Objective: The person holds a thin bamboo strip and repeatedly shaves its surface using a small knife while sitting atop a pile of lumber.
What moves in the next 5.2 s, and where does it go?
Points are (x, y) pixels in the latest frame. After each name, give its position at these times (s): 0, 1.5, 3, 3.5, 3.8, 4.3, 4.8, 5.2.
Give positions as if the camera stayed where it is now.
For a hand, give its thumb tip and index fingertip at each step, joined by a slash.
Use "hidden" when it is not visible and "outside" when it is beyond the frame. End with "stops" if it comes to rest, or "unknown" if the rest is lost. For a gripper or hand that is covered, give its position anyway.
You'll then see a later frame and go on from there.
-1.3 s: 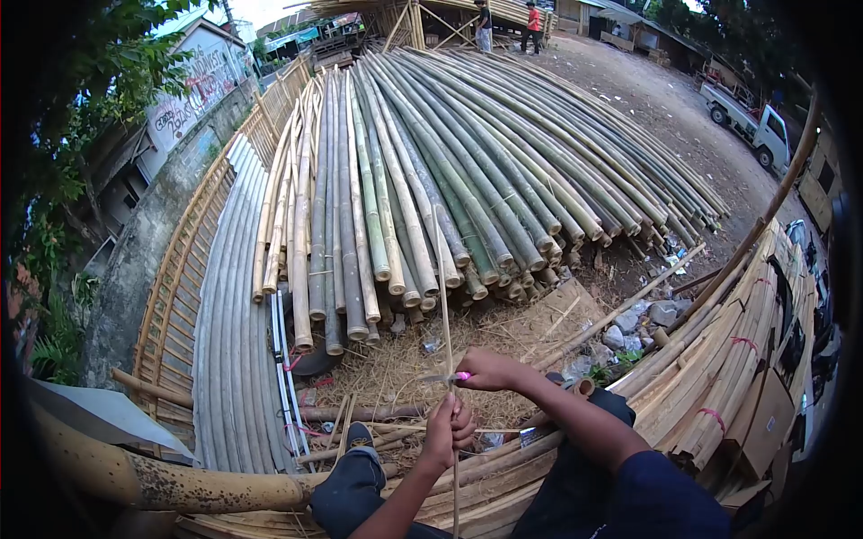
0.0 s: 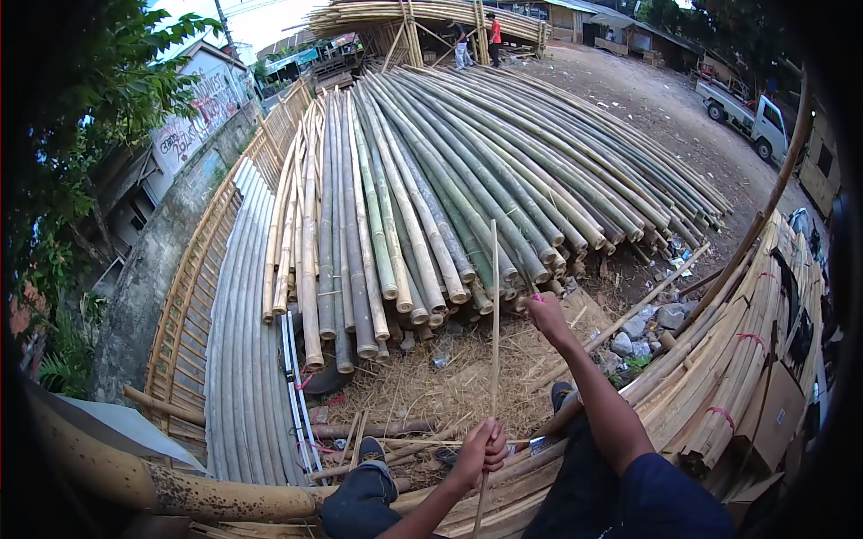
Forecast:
thin bamboo strip: (495, 371) (442, 366) (455, 370) (453, 355) (455, 349) (447, 361) (434, 357) (472, 358)
small knife with pink handle: (533, 290) (452, 376) (471, 324) (456, 340) (460, 335) (450, 396) (443, 385) (495, 313)
left hand: (489, 415)/(493, 433) (440, 386)/(448, 401) (456, 394)/(462, 410) (453, 386)/(459, 402) (452, 383)/(456, 399) (449, 396)/(455, 410) (437, 391)/(444, 407) (467, 405)/(474, 423)
right hand: (520, 296)/(525, 310) (457, 378)/(469, 377) (464, 339)/(467, 349) (450, 364)/(460, 365) (456, 357)/(464, 365) (461, 379)/(472, 377) (451, 385)/(463, 382) (486, 316)/(501, 328)

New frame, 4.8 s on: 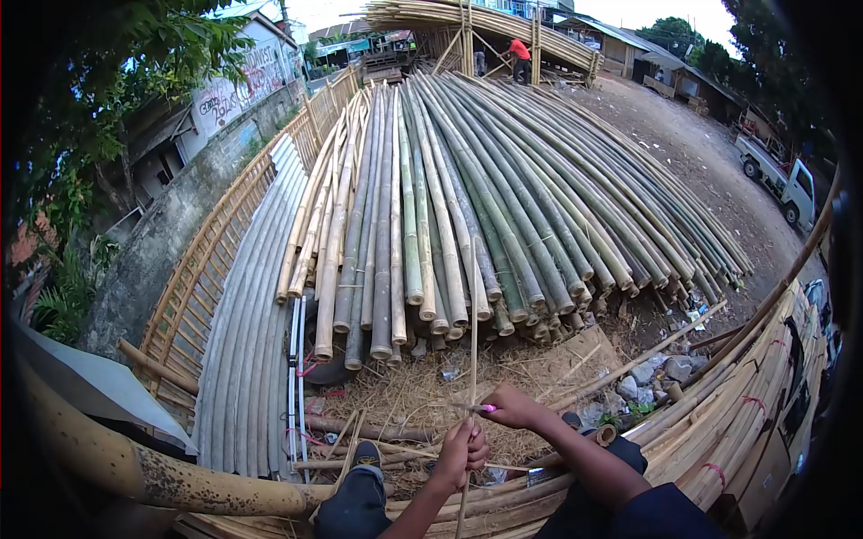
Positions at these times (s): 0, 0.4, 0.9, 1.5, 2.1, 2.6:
thin bamboo strip: (473, 380) (513, 387) (492, 386) (489, 372) (510, 376) (506, 369)
small knife with pink handle: (473, 408) (537, 343) (493, 363) (498, 355) (547, 338) (521, 337)
left hand: (470, 415)/(475, 432) (499, 433)/(503, 452) (483, 416)/(490, 429) (484, 416)/(492, 427) (501, 427)/(502, 442) (491, 419)/(502, 436)
right hand: (482, 410)/(493, 408) (529, 345)/(540, 358) (484, 384)/(488, 392) (492, 376)/(501, 387) (537, 340)/(542, 358) (507, 355)/(508, 364)

